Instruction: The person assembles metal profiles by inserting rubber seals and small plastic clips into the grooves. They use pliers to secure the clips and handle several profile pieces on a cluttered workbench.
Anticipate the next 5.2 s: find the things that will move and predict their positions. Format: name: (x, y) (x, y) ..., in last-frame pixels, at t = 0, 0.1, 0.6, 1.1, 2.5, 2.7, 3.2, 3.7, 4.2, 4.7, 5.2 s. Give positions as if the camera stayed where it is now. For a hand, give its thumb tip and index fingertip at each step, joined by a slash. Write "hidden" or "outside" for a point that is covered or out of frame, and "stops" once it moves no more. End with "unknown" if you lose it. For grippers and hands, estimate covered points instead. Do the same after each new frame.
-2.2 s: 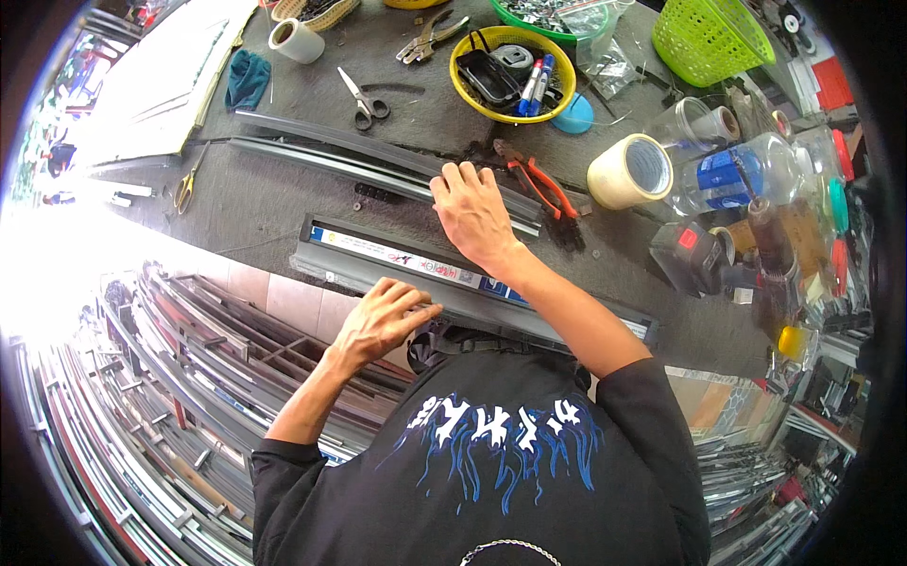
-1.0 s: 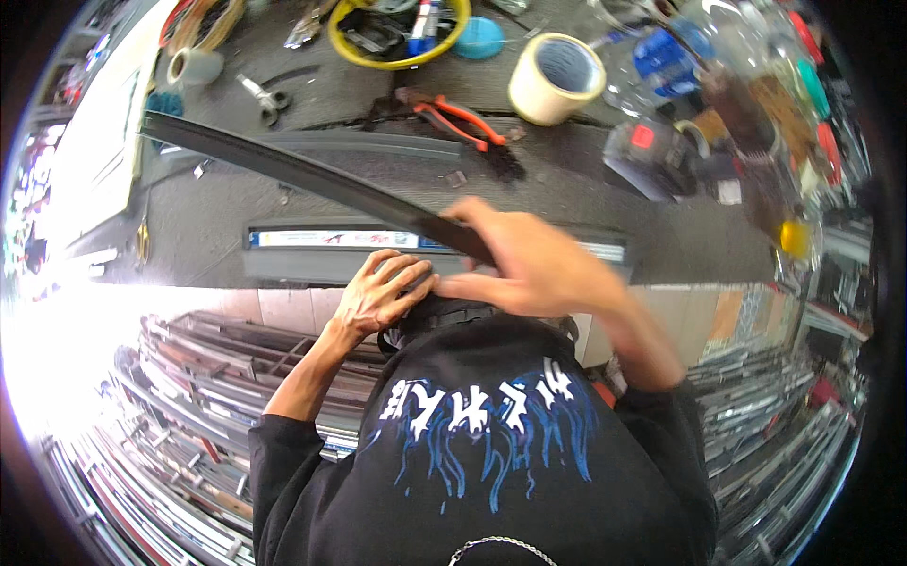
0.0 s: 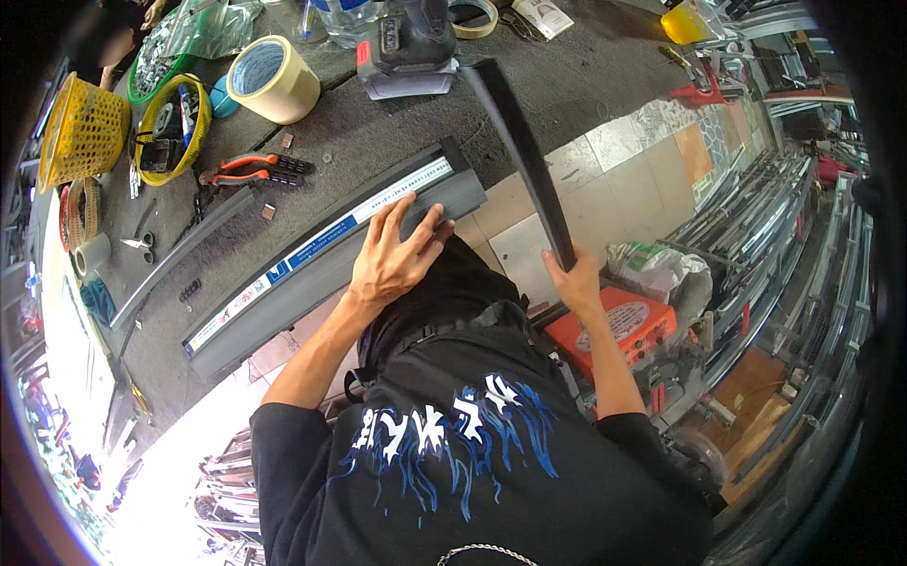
grey channel profile: (530, 163) (545, 173) (566, 220) (384, 217) (574, 190) (569, 189) (571, 190) (581, 184) (599, 178) (587, 167) (599, 160)
shiny metal strip: hidden hidden hidden (339, 295) (359, 266) (356, 270) (355, 275) (355, 277) (349, 282) (342, 284) (347, 275)
left hand: (433, 244)/(443, 226) (429, 243)/(432, 235) (438, 225)/(439, 212) (435, 227)/(428, 212) (469, 235)/(460, 206) (474, 238)/(464, 208) (482, 243)/(466, 211) (474, 244)/(461, 220) (458, 259)/(441, 230) (445, 247)/(437, 216) (473, 227)/(467, 198)
right hand: (545, 254)/(555, 254) (546, 266)/(554, 267) (576, 296)/(583, 292) (476, 235)/(464, 203) (612, 194)/(619, 168) (611, 195)/(617, 168) (614, 194)/(619, 166) (627, 187)/(633, 155) (632, 184)/(635, 150) (626, 174)/(625, 146) (636, 173)/(632, 144)

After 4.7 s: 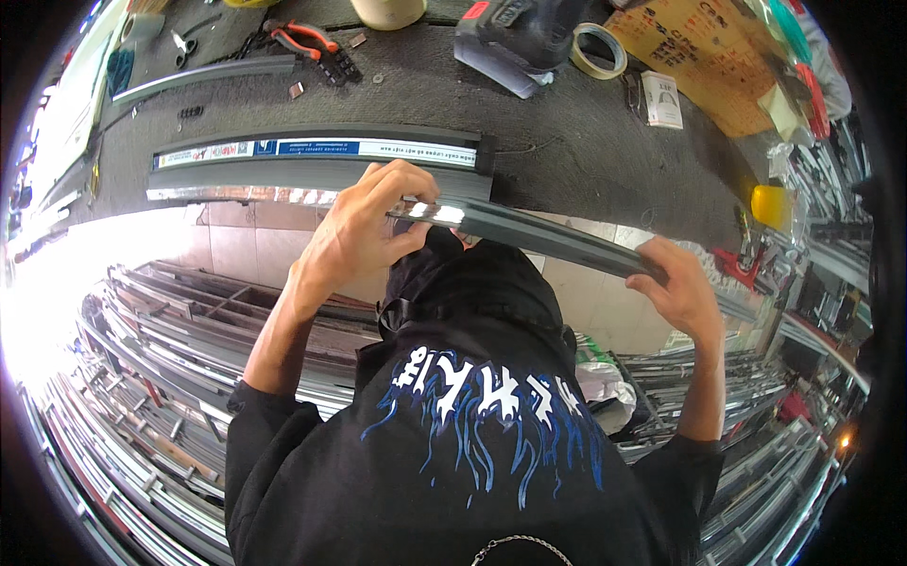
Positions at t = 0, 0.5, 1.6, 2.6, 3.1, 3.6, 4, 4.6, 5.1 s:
grey channel profile: (595, 253) (611, 255) (611, 253) (605, 251) (586, 248) (546, 228) (498, 208) (377, 192) (208, 192)
shiny metal strip: (305, 197) (313, 192) (314, 190) (307, 192) (297, 195) (281, 193) (272, 187) (235, 194) (127, 198)
left hand: (418, 228)/(429, 197) (452, 229)/(466, 200) (452, 234)/(453, 202) (427, 228)/(438, 194) (386, 222)/(390, 195) (334, 214)/(339, 182) (280, 210)/(273, 163) (125, 223)/(141, 186) (108, 229)/(127, 184)
right hand: (624, 285)/(642, 261) (633, 290)/(649, 264) (643, 286)/(662, 258) (639, 287)/(663, 255) (605, 278)/(629, 248) (570, 256)/(589, 222) (520, 231)/(530, 193) (399, 212)/(394, 177) (223, 204)/(210, 176)

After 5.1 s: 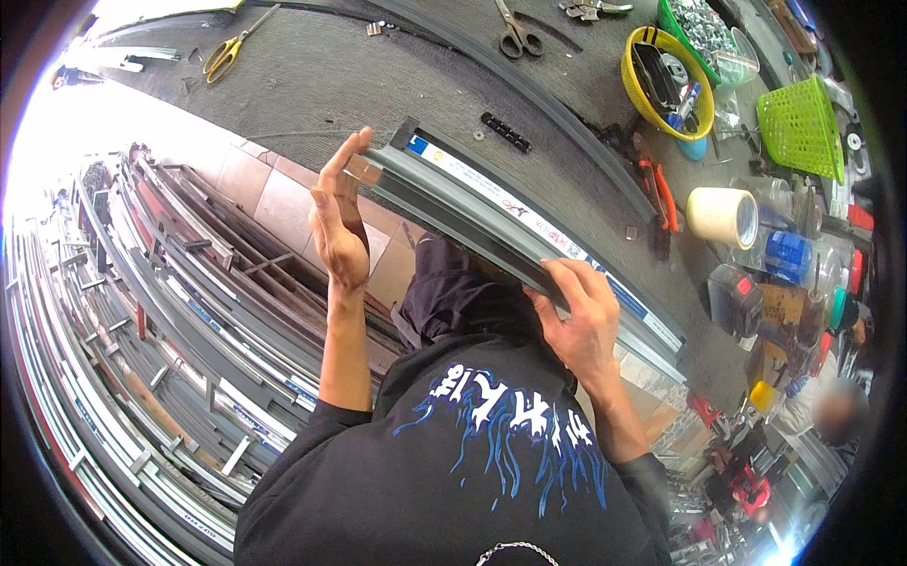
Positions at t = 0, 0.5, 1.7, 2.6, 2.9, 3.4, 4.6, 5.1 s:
grey channel profile: (517, 266) (492, 243) (575, 300) (574, 298) (573, 292) (556, 290) (547, 284) (547, 284)
grey channel profile: (531, 92) (531, 92) (531, 92) (531, 92) (531, 92) (531, 92) (533, 122) (575, 155)
left hand: (305, 194)/(357, 138) (306, 197)/(360, 144) (420, 144)/(413, 131) (438, 136)/(427, 127) (444, 133)/(433, 125) (338, 146)/(328, 142) (533, 141)/(559, 111) (539, 136)/(559, 115)
right hand: (533, 293)/(548, 264) (508, 280)/(523, 251) (636, 343)/(658, 355) (645, 355)/(644, 358) (646, 351)/(647, 351) (640, 353)/(646, 352) (614, 217)/(621, 200) (652, 247)/(656, 231)

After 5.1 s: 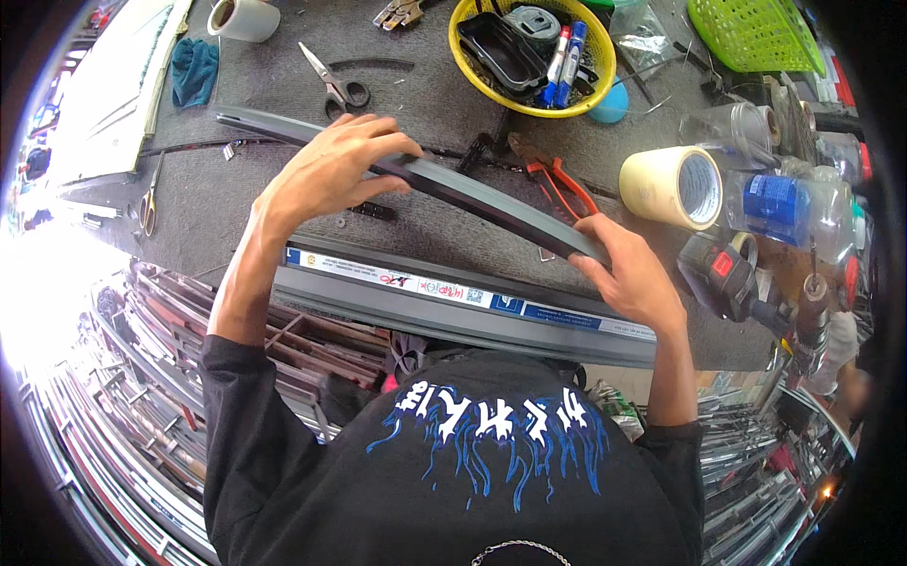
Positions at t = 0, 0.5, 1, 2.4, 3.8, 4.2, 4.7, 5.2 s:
grey channel profile: (453, 188) (460, 218) (520, 266) (581, 180) (498, 266) (497, 271) (490, 259) (441, 252)
left hand: (399, 193)/(413, 157) (554, 274)/(558, 252) (449, 294)/(434, 295) (545, 258)/(531, 231) (508, 279)/(504, 251) (502, 285)/(502, 259) (399, 248)/(394, 226) (260, 186)/(278, 175)
right hand: (579, 259)/(583, 235) (584, 290)/(594, 270) (582, 299)/(591, 273) (618, 287)/(640, 270) (561, 291)/(561, 261) (567, 295)/(560, 269) (559, 268)/(566, 261) (564, 284)/(568, 268)

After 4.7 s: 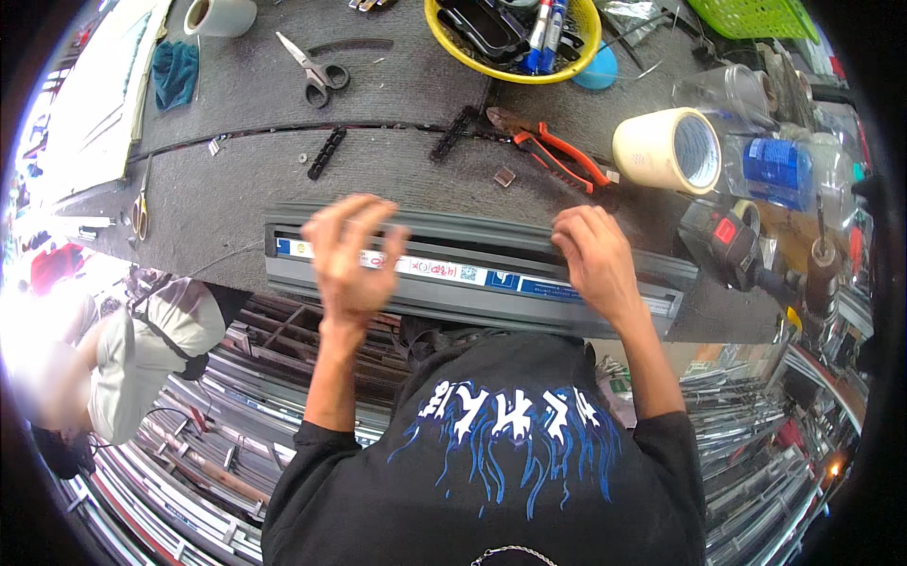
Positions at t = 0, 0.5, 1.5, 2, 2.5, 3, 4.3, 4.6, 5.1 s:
grey channel profile: (482, 233) (438, 220) (483, 253) (559, 246) (604, 278) (571, 235) (571, 240) (572, 239) (576, 221)
thin dark rubber seal: hidden hidden (302, 197) (309, 203) (387, 228) (355, 208) (395, 246) (389, 238) (397, 212)
left hand: (389, 228)/(381, 206) (246, 178)/(263, 165) (306, 206)/(307, 192) (242, 211)/(240, 205) (295, 224)/(302, 211) (254, 213)/(263, 204) (346, 282)/(328, 237) (345, 269)/(319, 221) (340, 251)/(317, 215)
right hand: (555, 240)/(563, 233) (561, 256)/(565, 240) (571, 294)/(585, 278) (621, 285)/(642, 264) (658, 298)/(669, 270) (434, 258)/(419, 218) (492, 267)/(483, 243) (482, 268)/(483, 243) (490, 228)/(492, 211)

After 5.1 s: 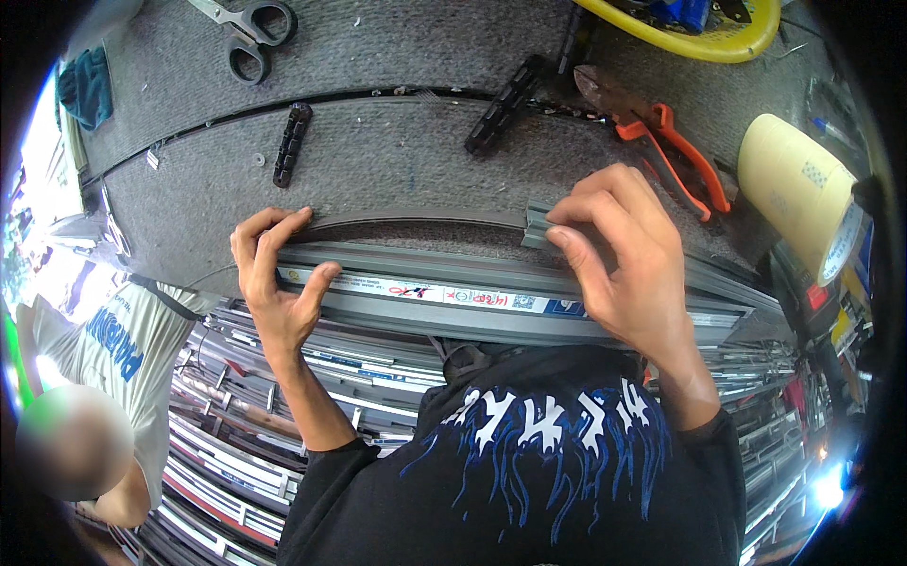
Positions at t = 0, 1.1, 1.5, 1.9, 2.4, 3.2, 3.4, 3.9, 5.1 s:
grey channel profile: (680, 269) (746, 395) (726, 459) hidden hidden (400, 190) (340, 159) (323, 187) (384, 241)
thin dark rubber seal: (418, 214) (422, 239) (407, 335) hidden hidden (739, 317) (696, 252) (649, 225) (614, 277)
left hand: (346, 263)/(305, 215) (313, 278)/(306, 248) (291, 352)/(277, 327) outside unknown
right hand: (557, 244)/(564, 226) (643, 273)/(654, 251) (595, 355)/(625, 321) unknown

